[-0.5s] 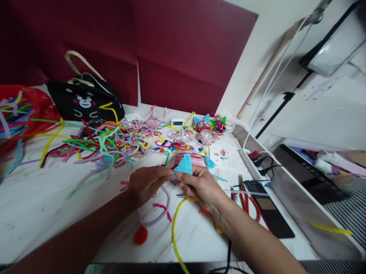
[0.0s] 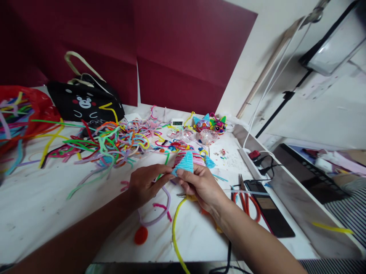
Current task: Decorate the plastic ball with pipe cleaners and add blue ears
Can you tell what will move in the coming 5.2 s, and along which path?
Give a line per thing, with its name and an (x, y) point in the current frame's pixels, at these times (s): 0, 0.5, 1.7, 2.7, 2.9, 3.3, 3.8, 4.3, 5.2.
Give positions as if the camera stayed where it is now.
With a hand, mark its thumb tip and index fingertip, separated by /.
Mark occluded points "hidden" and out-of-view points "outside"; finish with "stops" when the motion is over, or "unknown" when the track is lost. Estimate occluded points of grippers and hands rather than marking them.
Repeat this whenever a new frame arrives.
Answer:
left hand: (172, 175)/(171, 172) (172, 174)/(172, 175) (171, 173)/(172, 174) (170, 173)/(172, 176) (171, 173)/(172, 176) (170, 173)/(172, 176) (171, 173)/(172, 177) (171, 174)/(172, 178) (174, 174)/(174, 182)

